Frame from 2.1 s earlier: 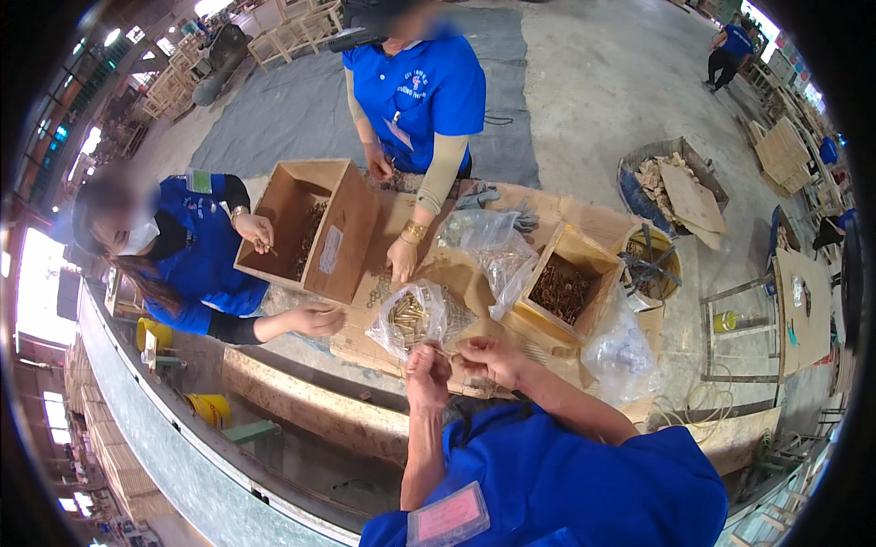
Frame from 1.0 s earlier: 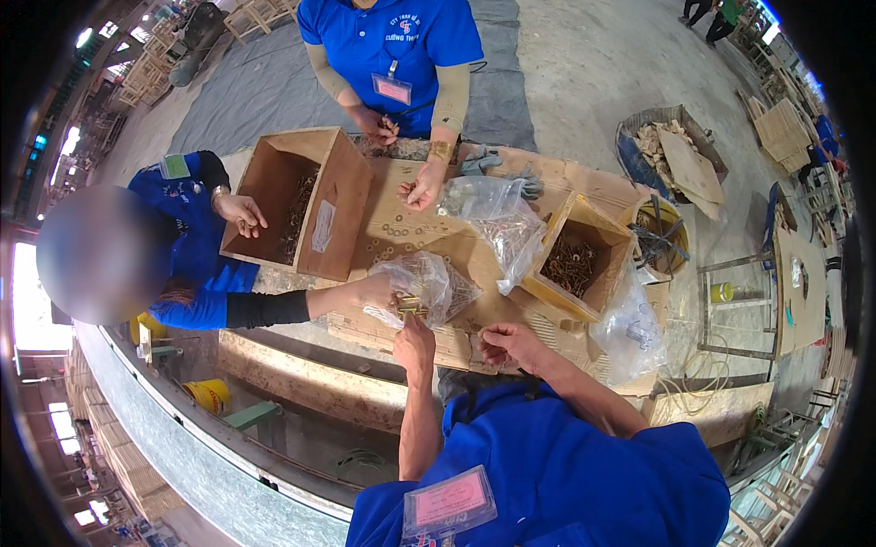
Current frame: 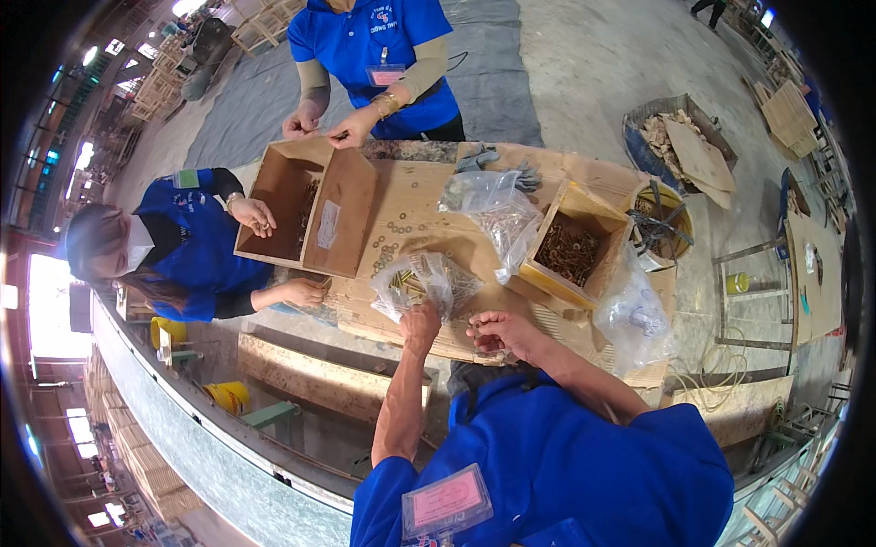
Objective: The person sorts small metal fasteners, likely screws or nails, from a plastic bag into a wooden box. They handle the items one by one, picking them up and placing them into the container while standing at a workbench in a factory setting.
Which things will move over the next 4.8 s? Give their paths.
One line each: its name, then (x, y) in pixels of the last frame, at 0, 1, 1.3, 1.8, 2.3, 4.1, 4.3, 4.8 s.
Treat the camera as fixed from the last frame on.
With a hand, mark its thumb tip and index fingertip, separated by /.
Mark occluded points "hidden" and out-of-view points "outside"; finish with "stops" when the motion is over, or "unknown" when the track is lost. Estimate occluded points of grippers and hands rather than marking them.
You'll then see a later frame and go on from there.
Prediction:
small bunch of brass bolts: (418, 308) (462, 332) (474, 330) (470, 335) (354, 323) hidden hidden hidden
left hand: (433, 308)/(429, 310) (473, 326)/(474, 335) (464, 318)/(461, 330) (459, 320)/(476, 320) (357, 305)/(359, 297) (419, 304)/(418, 303) (426, 307)/(423, 304) (440, 312)/(438, 311)
right hand: (482, 329)/(472, 322) (477, 330)/(471, 329) (472, 348)/(462, 310) (476, 344)/(467, 343) (468, 265)/(467, 247) (453, 204)/(451, 191) (457, 202)/(458, 192) (457, 208)/(456, 202)

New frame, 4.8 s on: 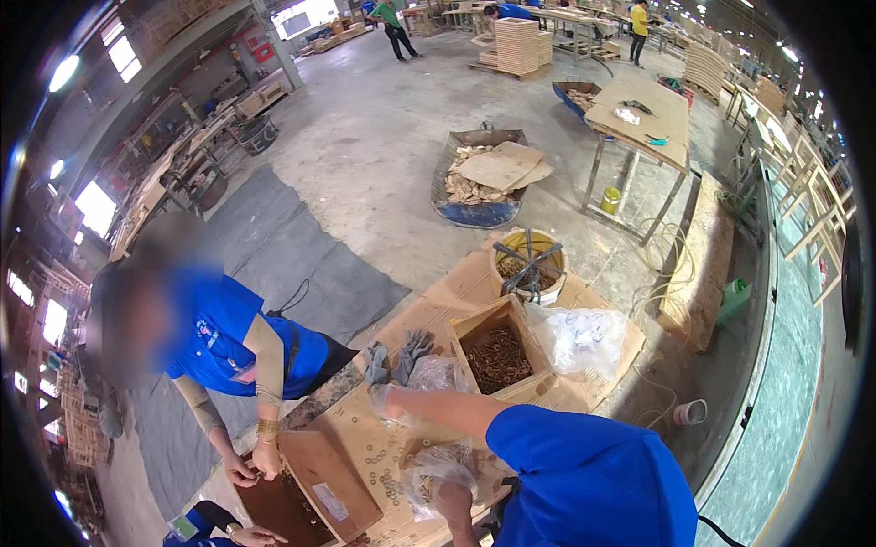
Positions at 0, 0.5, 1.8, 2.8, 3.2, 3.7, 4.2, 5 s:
small bunch of brass bolts: hidden hidden hidden (422, 491) (436, 488) (480, 459) (496, 461) (483, 466)
left hand: (458, 483)/(456, 483) (450, 484)/(440, 487) (502, 450)/(482, 447) (430, 487)/(433, 488) (441, 482)/(439, 477) (480, 453)/(477, 445) (495, 459)/(492, 441) (488, 461)/(473, 453)
right hand: (388, 411)/(383, 408) (382, 412)/(389, 417) (486, 445)/(483, 448) (480, 456)/(471, 461) (489, 442)/(477, 441) (483, 437)/(477, 448) (491, 442)/(482, 449) (497, 441)/(490, 446)

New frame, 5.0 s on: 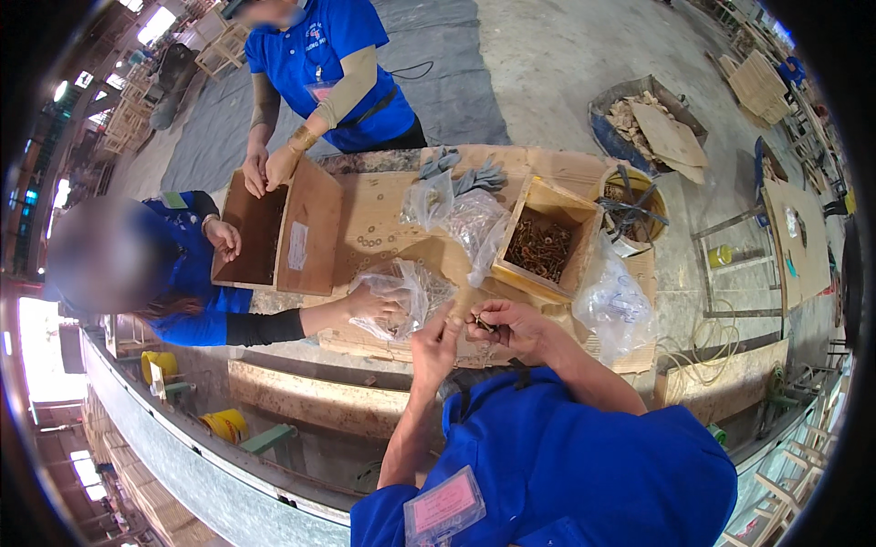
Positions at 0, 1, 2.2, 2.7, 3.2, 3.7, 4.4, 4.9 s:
handful of metal washers: (486, 325) (466, 329) (468, 340) (471, 340) (471, 332) (479, 322) (468, 323) (456, 336)
small bunch of brass bolts: (453, 323) (443, 322) (366, 325) (370, 294) (372, 295) (422, 321) (446, 325) (432, 340)
left hand: (462, 322)/(458, 303) (440, 306)/(454, 314) (367, 323)/(371, 320) (375, 291)/(374, 295) (379, 301)/(374, 303) (433, 317)/(434, 319) (453, 321)/(451, 333) (433, 328)/(435, 331)
right hand: (485, 316)/(475, 313) (464, 316)/(454, 315) (465, 332)/(453, 333) (463, 329)/(456, 331) (464, 321)/(461, 322) (472, 302)/(469, 303) (459, 318)/(458, 315) (449, 338)/(448, 336)

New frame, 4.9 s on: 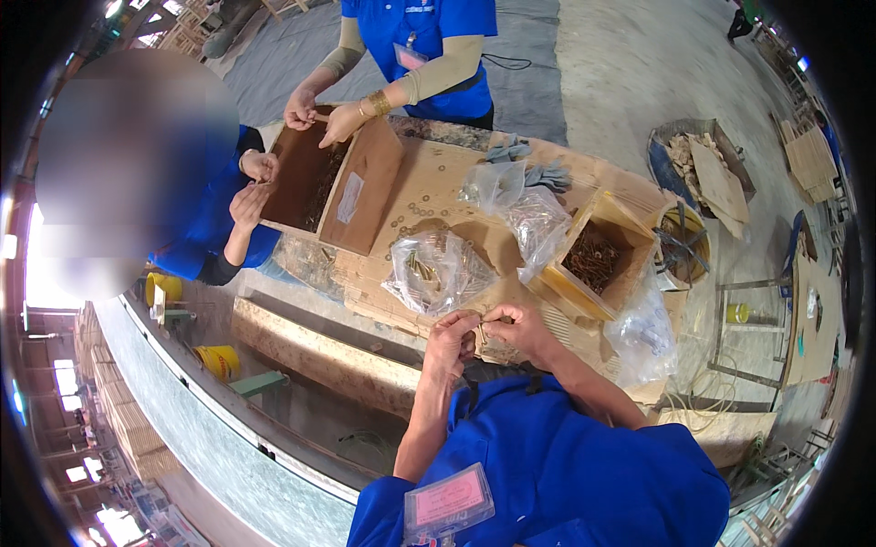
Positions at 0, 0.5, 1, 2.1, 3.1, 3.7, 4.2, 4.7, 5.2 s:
handful of metal washers: (494, 327) (482, 328) (494, 325) (508, 316) (495, 318) (495, 324) (497, 330) (498, 337) (513, 340)
small bunch of brass bolts: (471, 325) (406, 308) (402, 288) (481, 318) (415, 300) (339, 168) hidden hidden hidden
left hand: (475, 314)/(476, 317) (414, 304)/(414, 297) (386, 277)/(395, 265) (492, 315)/(491, 319) (426, 290)/(434, 297) (353, 169)/(354, 172) (364, 176)/(372, 181) (419, 273)/(414, 277) (444, 267)/(436, 264)
right hand: (487, 328)/(486, 325) (475, 322)/(468, 321) (494, 317)/(484, 315) (505, 308)/(497, 303) (493, 306)/(484, 307) (486, 309)/(487, 313) (489, 338)/(492, 327) (487, 328)/(483, 328) (499, 327)/(495, 327)

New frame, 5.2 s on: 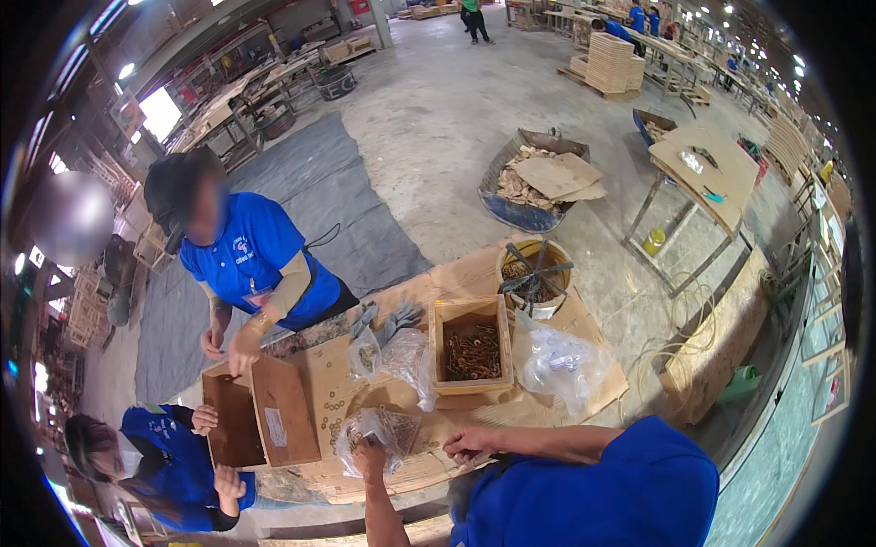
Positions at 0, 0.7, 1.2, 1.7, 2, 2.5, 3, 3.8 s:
handful of metal washers: (463, 451) (449, 439) (444, 439) (438, 442) (444, 446) (438, 441) (441, 449) (437, 457)
small bunch of brass bolts: (367, 440) (369, 453) (368, 460) (409, 443) (419, 442) (413, 435) (381, 468) (359, 455)
left hand: (375, 437)/(370, 438) (380, 455)/(379, 455) (373, 460)/(374, 456) (412, 438)/(413, 435) (422, 445)/(419, 434) (414, 437)/(413, 429) (379, 466)/(380, 459) (364, 453)/(358, 454)
right hand: (443, 450)/(442, 452) (436, 434)/(434, 435) (431, 430)/(430, 434) (436, 436)/(426, 437) (442, 451)/(429, 448) (429, 432)/(422, 436) (433, 438)/(427, 442) (430, 450)/(427, 453)

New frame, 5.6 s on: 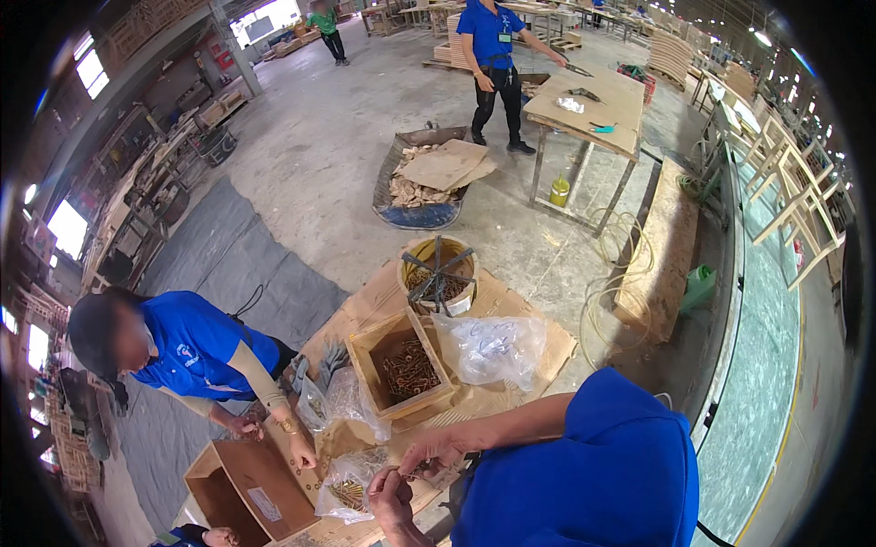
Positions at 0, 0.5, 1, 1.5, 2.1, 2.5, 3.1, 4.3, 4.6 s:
small bunch of brass bolts: (397, 480) (349, 502) (351, 503) (366, 491) (391, 470) (408, 462) (414, 462) (360, 511) (361, 513)
left hand: (392, 473)/(395, 469) (324, 503)/(329, 496) (356, 499)/(351, 500) (359, 473)/(342, 472) (397, 466)/(392, 462) (418, 452)/(410, 449) (419, 453)/(413, 451) (342, 513)/(358, 509) (351, 514)/(373, 520)
right hand: (399, 471)/(405, 474) (396, 461)/(392, 464) (411, 476)/(410, 480) (411, 457)/(407, 462) (410, 442)/(410, 449) (409, 436)/(406, 444) (408, 439)/(401, 446) (411, 456)/(409, 461) (416, 456)/(412, 462)

